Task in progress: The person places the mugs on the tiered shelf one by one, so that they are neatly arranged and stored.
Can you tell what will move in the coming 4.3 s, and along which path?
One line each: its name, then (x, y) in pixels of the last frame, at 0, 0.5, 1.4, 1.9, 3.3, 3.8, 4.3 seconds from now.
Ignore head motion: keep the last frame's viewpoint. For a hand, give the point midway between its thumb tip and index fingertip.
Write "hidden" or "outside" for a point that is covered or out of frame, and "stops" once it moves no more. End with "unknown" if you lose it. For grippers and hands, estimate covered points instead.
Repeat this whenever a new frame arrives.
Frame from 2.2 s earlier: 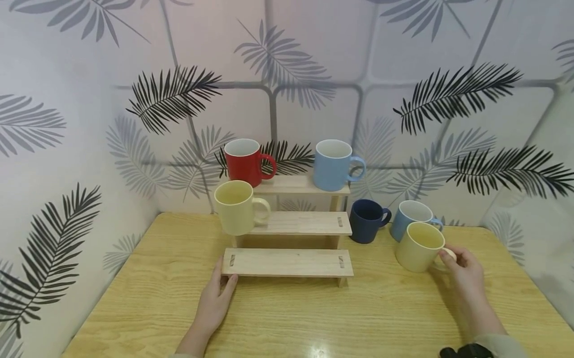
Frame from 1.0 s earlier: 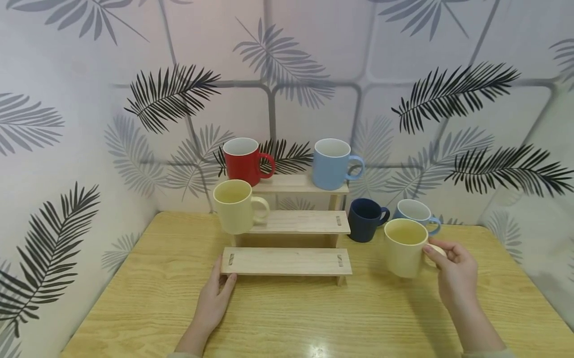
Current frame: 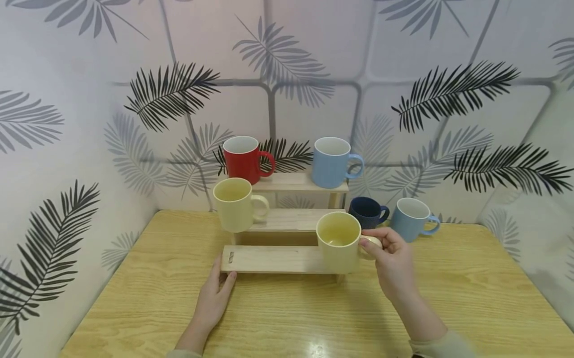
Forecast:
pale yellow mug: (339, 242) (296, 242) (235, 248) stops
right hand: (356, 233) (316, 233) (258, 234) (259, 235) (297, 241) (361, 219) (370, 208)

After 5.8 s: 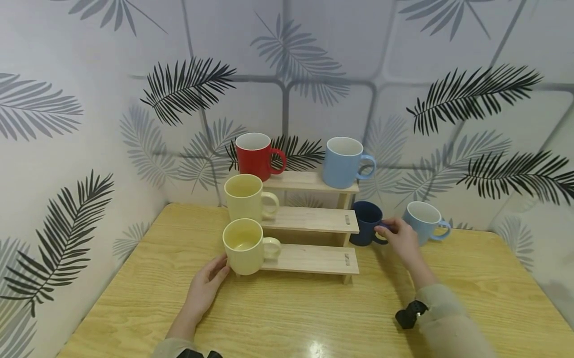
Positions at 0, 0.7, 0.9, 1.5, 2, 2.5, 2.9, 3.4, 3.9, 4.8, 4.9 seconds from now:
dark blue mug: (365, 223) (366, 224) (367, 225) (382, 227) (380, 210) (356, 205) (345, 205) stops
right hand: (372, 221) (371, 223) (373, 224) (390, 222) (391, 210) (369, 203) (358, 201) (356, 202) (362, 203) (432, 212) (436, 213)

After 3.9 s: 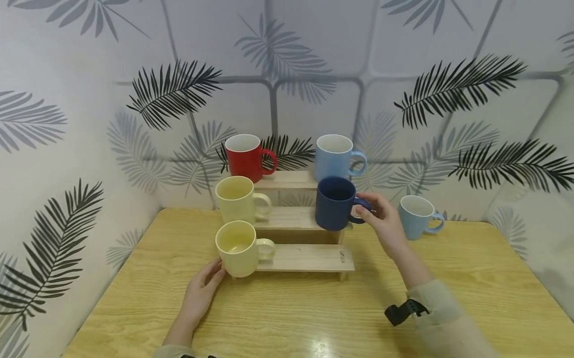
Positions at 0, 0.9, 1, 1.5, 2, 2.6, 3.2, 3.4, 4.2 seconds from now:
light blue mug: (415, 217) (415, 217) (415, 217) (415, 217) (411, 217) (404, 220) (396, 233) (395, 237) (373, 242)
right hand: (355, 200) (425, 205) (429, 206) (428, 211) (420, 218) (407, 226) (404, 230) (403, 234) (389, 241)

